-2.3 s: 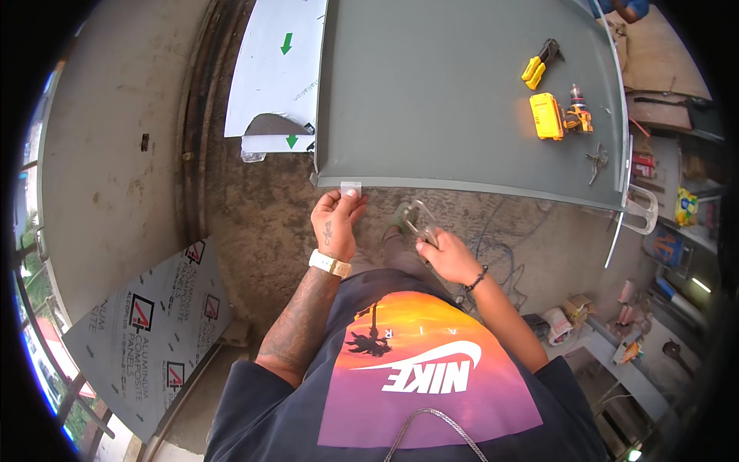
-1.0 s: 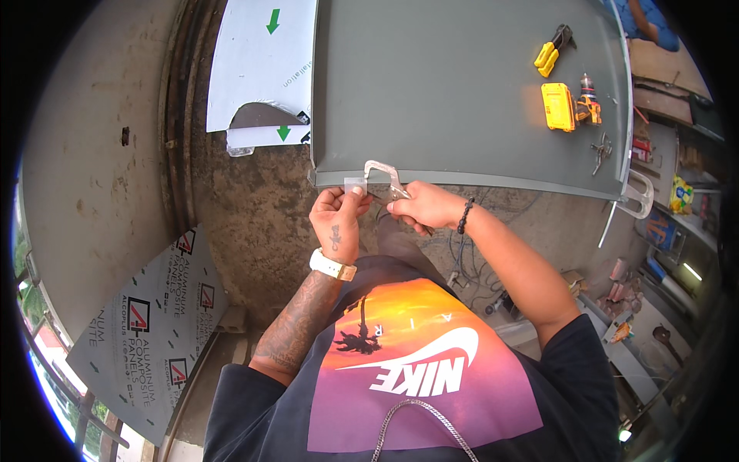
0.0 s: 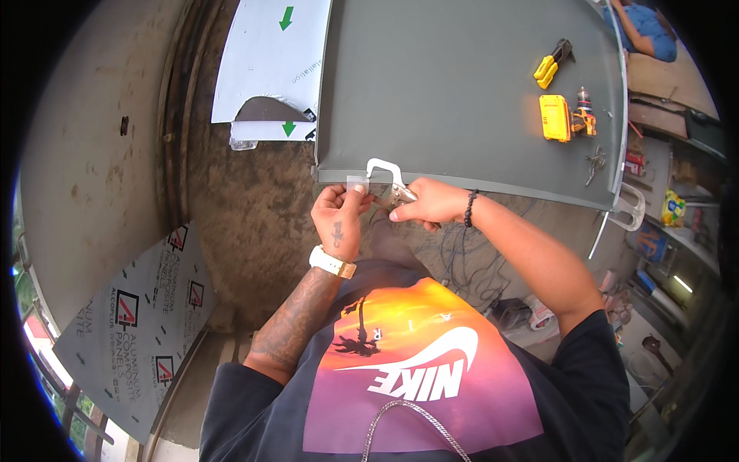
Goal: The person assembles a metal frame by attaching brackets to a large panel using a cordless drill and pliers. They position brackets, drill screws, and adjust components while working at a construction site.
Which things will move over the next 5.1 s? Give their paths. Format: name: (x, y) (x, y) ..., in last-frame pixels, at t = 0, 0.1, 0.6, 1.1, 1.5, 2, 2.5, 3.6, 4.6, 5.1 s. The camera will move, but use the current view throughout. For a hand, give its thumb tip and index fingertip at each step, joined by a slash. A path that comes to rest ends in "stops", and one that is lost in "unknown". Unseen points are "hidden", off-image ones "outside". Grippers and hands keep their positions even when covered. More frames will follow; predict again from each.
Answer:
dull steel locking C-clamp pliers: (595, 163) (595, 163) (595, 163) (595, 163) (580, 155) (593, 173) (551, 302) (318, 266) (339, 190) (337, 187)
left hand: (358, 186)/(358, 185) (358, 187)/(359, 185) (348, 184)/(348, 178) (330, 202)/(329, 191) (294, 262)/(289, 260) (282, 225)/(274, 217) (297, 181)/(294, 174) (268, 126)/(289, 119) (287, 103)/(312, 83) (288, 100)/(313, 84)
right hand: (395, 217)/(407, 218) (411, 216)/(422, 220) (447, 199)/(450, 181) (569, 186)/(571, 184) (570, 153)/(570, 160) (589, 174)/(588, 178) (535, 292)/(527, 270) (315, 242)/(301, 209) (316, 184)/(293, 180) (315, 179)/(291, 177)

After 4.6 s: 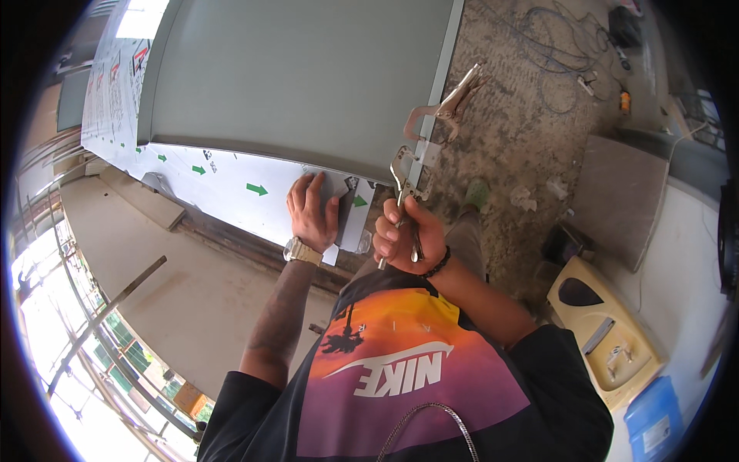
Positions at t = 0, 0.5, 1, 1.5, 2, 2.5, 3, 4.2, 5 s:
dull steel locking C-clamp pliers: (405, 194) (402, 196) (399, 195) (403, 195) (411, 199) (419, 202) stops
yellow-orange cordless drill: outside outside outside outside outside outside outside hidden (612, 158)
right hand: (413, 197)/(398, 220) (408, 197)/(396, 221) (400, 202)/(392, 224) (400, 203)/(400, 229) (418, 210)/(408, 227) (557, 203)/(553, 206) (575, 198)/(569, 200) outside (600, 182)/(598, 162)

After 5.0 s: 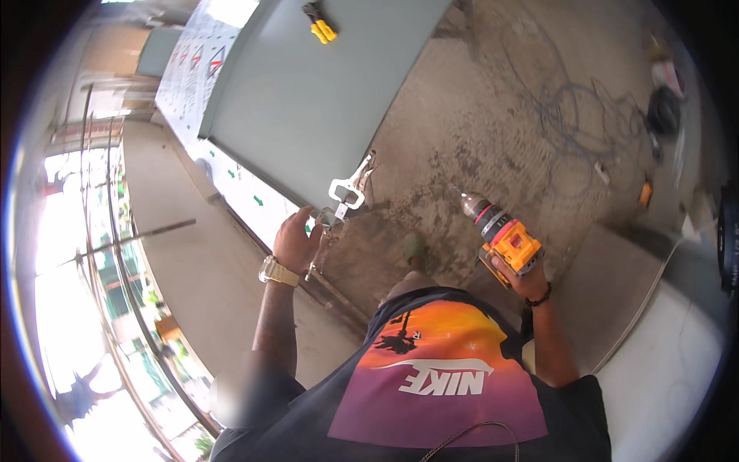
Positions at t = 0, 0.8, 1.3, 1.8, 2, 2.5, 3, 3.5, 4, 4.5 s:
yellow-orange cordless drill: (508, 243) (410, 269) (379, 266) (376, 258) (370, 260) (362, 259) (363, 258) (364, 261) (369, 259) (369, 256)
left hand: (320, 225)/(312, 208) (354, 143)/(335, 109) (319, 161)/(323, 156) (310, 154)/(307, 156) (308, 159)/(306, 161) (310, 162)/(308, 163) (317, 161)/(316, 163) (331, 163)/(331, 165) (336, 170)/(337, 170) (335, 170)/(337, 169)
right hand: (493, 263)/(496, 244) (398, 291)/(402, 266) (384, 280)/(382, 253) (388, 256)/(375, 243) (383, 260)/(372, 242) (372, 263)/(367, 239) (375, 262)/(367, 241) (375, 260)/(363, 245) (372, 271)/(369, 242) (375, 267)/(367, 243)

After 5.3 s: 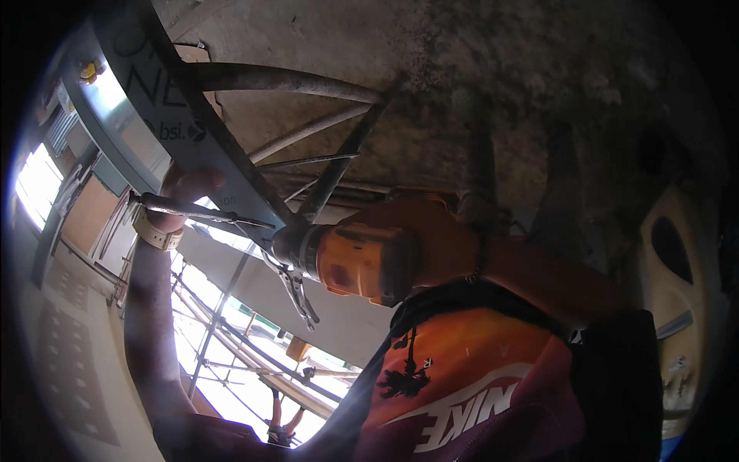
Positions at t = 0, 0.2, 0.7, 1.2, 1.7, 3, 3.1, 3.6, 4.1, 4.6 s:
left hand: (200, 192)/(208, 179) (196, 182)/(204, 174) (208, 187)/(210, 162) (223, 192)/(223, 183) (223, 190)/(222, 181) (222, 186)/(218, 180) (219, 184)/(217, 178) (213, 180)/(211, 166) (220, 185)/(217, 170) (221, 188)/(217, 179)
right hand: (372, 281)/(343, 235) (368, 282)/(338, 233) (365, 280)/(343, 240) (364, 269)/(339, 237) (364, 268)/(338, 239) (365, 268)/(338, 234) (364, 280)/(336, 233) (362, 280)/(334, 234) (363, 281)/(335, 234) (363, 270)/(338, 237)

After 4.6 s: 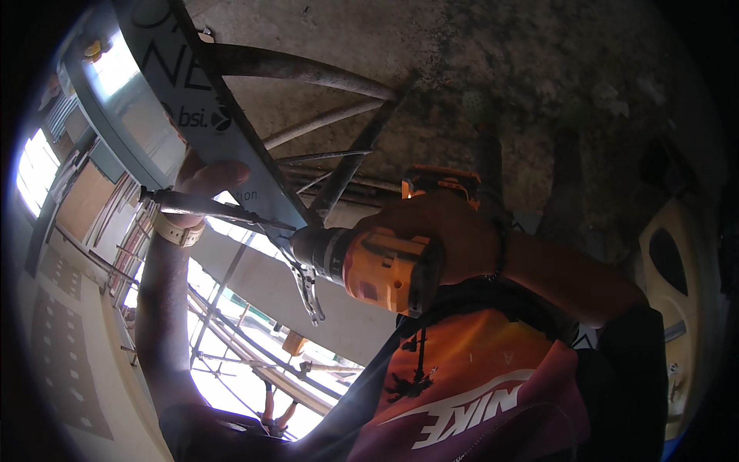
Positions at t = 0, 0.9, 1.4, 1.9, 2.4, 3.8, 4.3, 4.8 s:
yellow-orange cordless drill: (387, 260) (377, 253) (447, 243) (636, 279) (722, 205) hidden hidden hidden
left hand: (233, 184)/(231, 174) (244, 178)/(238, 148) (246, 170)/(248, 159) (205, 132)/(160, 100) (209, 290)/(167, 259) (111, 48)/(117, 68) (116, 30)/(107, 64) unknown
right hand: (388, 275)/(364, 241) (384, 260)/(351, 227) (447, 265)/(418, 223) (620, 275)/(629, 242) (708, 211)/(712, 197) unknown

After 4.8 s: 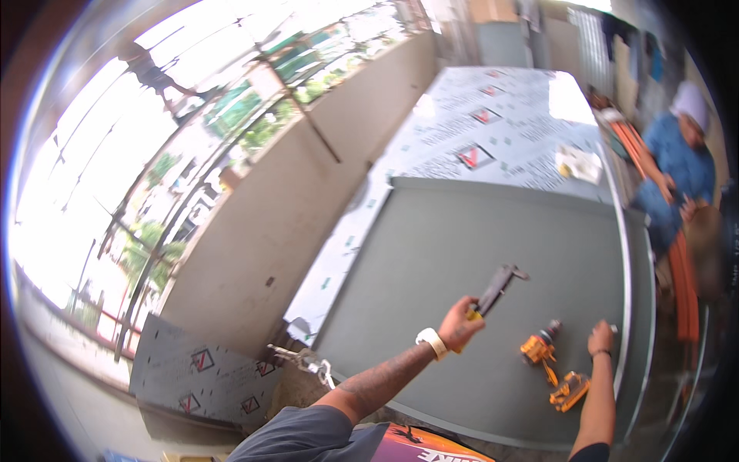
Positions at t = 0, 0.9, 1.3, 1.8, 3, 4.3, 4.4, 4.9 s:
yellow-handled rivet gun: (485, 304) outside outside outside (240, 426) (243, 419) stops
small blind rivet: (565, 368) outside outside outside outside hidden hidden (240, 454)
left hand: (483, 324)/(479, 304) outside outside outside (237, 422)/(248, 424) (234, 414)/(255, 403) (240, 414)/(259, 402) (243, 420)/(262, 411)
right hand: (598, 333)/(598, 329) outside outside outside (227, 461)/outside (224, 435)/(232, 439) (228, 436)/(234, 436) (238, 417)/(253, 423)

